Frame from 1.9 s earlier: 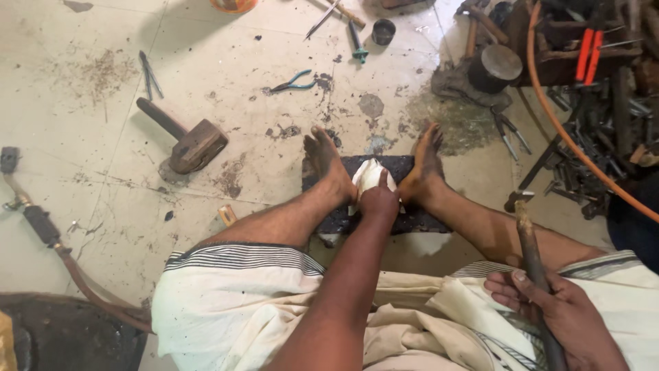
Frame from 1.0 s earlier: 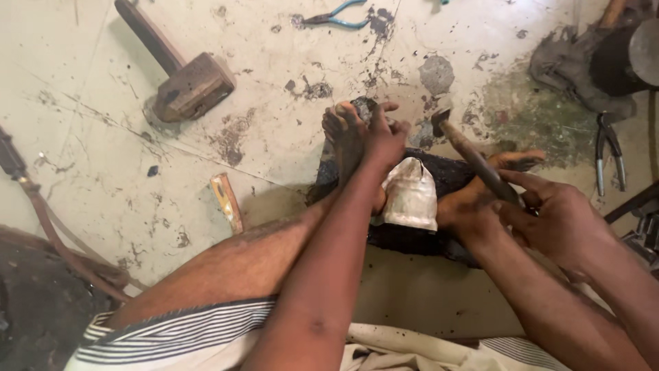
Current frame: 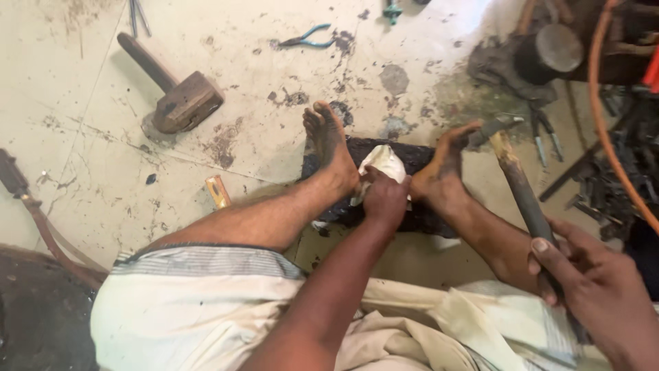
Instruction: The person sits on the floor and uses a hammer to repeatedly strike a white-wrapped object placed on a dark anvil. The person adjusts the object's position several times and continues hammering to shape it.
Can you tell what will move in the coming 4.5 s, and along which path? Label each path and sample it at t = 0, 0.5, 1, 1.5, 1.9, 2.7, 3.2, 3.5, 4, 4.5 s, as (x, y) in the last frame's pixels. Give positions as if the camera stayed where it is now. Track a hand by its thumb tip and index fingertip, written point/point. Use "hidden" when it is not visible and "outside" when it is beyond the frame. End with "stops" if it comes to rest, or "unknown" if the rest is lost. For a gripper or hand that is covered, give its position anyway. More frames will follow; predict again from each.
small wooden-handled hammer: (523, 196) outside outside outside (646, 248) (457, 153) (418, 174) (425, 173) (427, 135) (421, 151)
silvery-white pointed workpiece: (381, 168) (387, 173) (390, 201) (390, 196) (389, 191) (385, 187) (395, 196) stops
left hand: (409, 177)/(394, 172) (411, 186)/(395, 180) (413, 208)/(394, 208) (405, 211)/(406, 204) (406, 213)/(401, 211) (409, 205)/(387, 186) (412, 215)/(379, 201) stops
right hand: (539, 245)/(539, 234) outside (506, 256)/(472, 181) (393, 226)/(462, 164) (620, 297)/(616, 296) (469, 185)/(472, 163) (453, 197)/(441, 174) (454, 196)/(443, 173) (462, 172)/(465, 175) (457, 186)/(451, 167)

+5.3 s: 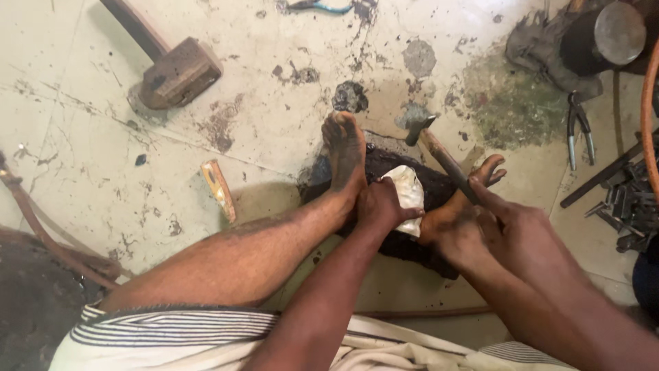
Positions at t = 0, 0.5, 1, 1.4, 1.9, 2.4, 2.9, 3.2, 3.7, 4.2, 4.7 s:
small wooden-handled hammer: (445, 161) (449, 215) (536, 187) (438, 216) (519, 175) (449, 213) (516, 179) (463, 201) (444, 217) (530, 157) (451, 197)
left hand: (423, 216)/(385, 189) (418, 218)/(383, 185) (416, 219)/(381, 184) (415, 220)/(382, 186) stops
right hand: (477, 224)/(477, 191) (470, 258)/(467, 240) (504, 245)/(515, 223) (485, 254)/(487, 228) (519, 235)/(510, 200) (494, 257)/(476, 220) (486, 253)/(502, 223) (475, 262)/(487, 237) (479, 255)/(488, 227) (516, 229)/(516, 197) (494, 238)/(492, 222)

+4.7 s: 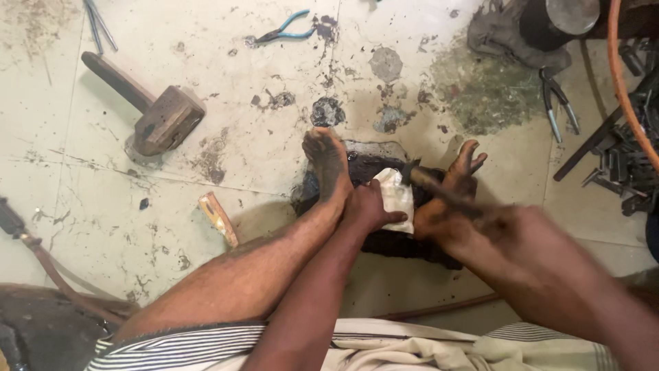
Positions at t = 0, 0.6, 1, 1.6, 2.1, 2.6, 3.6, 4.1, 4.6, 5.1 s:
small wooden-handled hammer: (438, 189) (428, 198) (414, 170) (407, 168) (405, 123) (401, 131) (408, 145) (435, 169) (463, 166) (489, 175)
left hand: (407, 220)/(374, 184) (407, 219)/(368, 179) (412, 211)/(351, 164) (409, 217)/(351, 172) (411, 215)/(354, 169) (411, 216)/(356, 170) (409, 216)/(357, 170) (408, 219)/(375, 188) (404, 221)/(371, 190) (401, 224)/(366, 187)
right hand: (485, 221)/(481, 206) (468, 220)/(455, 186) (457, 150)/(451, 150) (450, 171)/(430, 159) (443, 151)/(432, 133) (439, 152)/(435, 148) (438, 150)/(429, 145) (478, 198)/(473, 183) (465, 210)/(463, 193) (477, 229)/(477, 209)

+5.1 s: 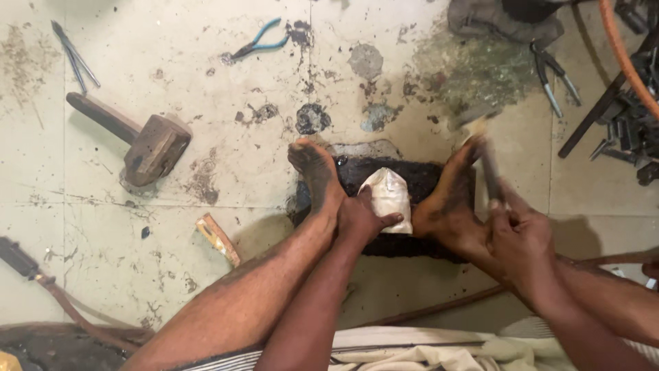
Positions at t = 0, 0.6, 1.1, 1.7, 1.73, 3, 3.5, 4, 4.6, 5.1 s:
small wooden-handled hammer: (487, 160) (475, 157) (435, 192) (434, 189) (437, 185) (431, 189) (485, 140) (434, 171) (416, 93) (401, 137)
left hand: (403, 220)/(363, 186) (400, 220)/(367, 191) (400, 221)/(366, 189) (399, 223)/(363, 189) (399, 222)/(362, 188) (397, 220)/(366, 196) (403, 217)/(369, 193) (403, 219)/(371, 198) (410, 216)/(355, 170) (418, 209)/(374, 190)
right hand: (480, 217)/(479, 196) (485, 218)/(482, 193) (477, 233)/(462, 216) (458, 209)/(448, 193) (467, 205)/(458, 190) (484, 195)/(483, 192) (507, 170)/(496, 163) (473, 189)/(462, 173) (459, 125)/(448, 115) (431, 171)/(428, 147)

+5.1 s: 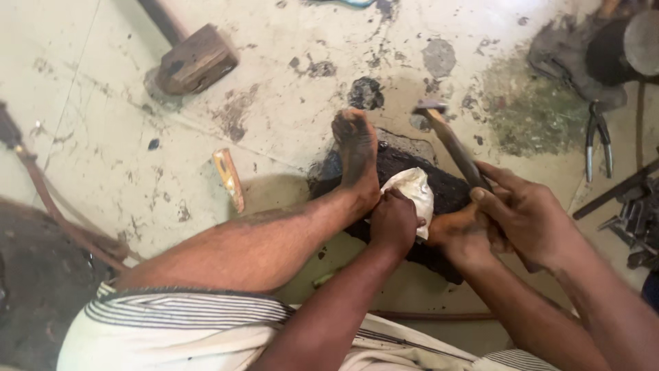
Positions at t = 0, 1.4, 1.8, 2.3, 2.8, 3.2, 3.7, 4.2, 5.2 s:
small wooden-handled hammer: (455, 149) (443, 181) (432, 113) (438, 173) (426, 117) (426, 181) (437, 130) (444, 174) (453, 215)
left hand: (426, 223)/(391, 190) (425, 217)/(413, 213) (428, 216)/(420, 216) (429, 213)/(418, 210) (428, 218)/(410, 212) (427, 216)/(415, 215) (428, 219)/(412, 215) (426, 218)/(412, 216) (411, 220)/(382, 176)
right hand: (474, 193)/(475, 168) (454, 214)/(443, 181) (463, 195)/(464, 162) (468, 214)/(457, 194) (473, 188)/(470, 169) (484, 213)/(459, 185) (462, 194)/(460, 162) (489, 220)/(486, 206) (470, 252)/(462, 233)

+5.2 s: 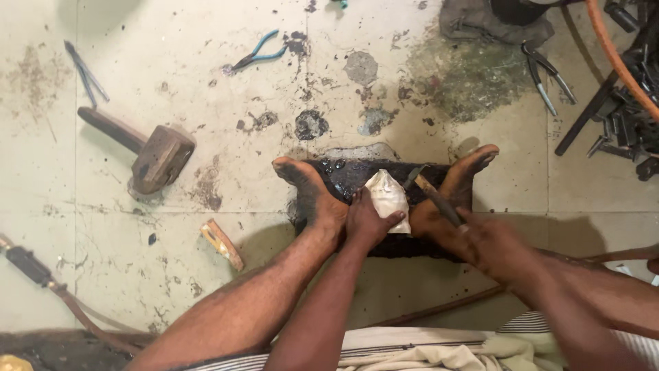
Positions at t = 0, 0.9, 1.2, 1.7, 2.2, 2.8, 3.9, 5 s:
small wooden-handled hammer: (436, 197) (430, 202) (427, 206) (438, 197) (452, 203) (462, 160) (390, 152) (472, 147)
left hand: (403, 217)/(362, 186) (396, 225)/(358, 194) (394, 225)/(354, 194) (396, 224)/(357, 194) (396, 222)/(357, 193) (408, 219)/(361, 189) (418, 218)/(370, 193) (404, 229)/(371, 191)
right hand: (464, 226)/(452, 211) (456, 238)/(453, 208) (450, 234)/(434, 212) (460, 233)/(449, 225) (460, 248)/(464, 222) (476, 223)/(474, 193) (403, 145)/(392, 144) (489, 172)/(483, 164)

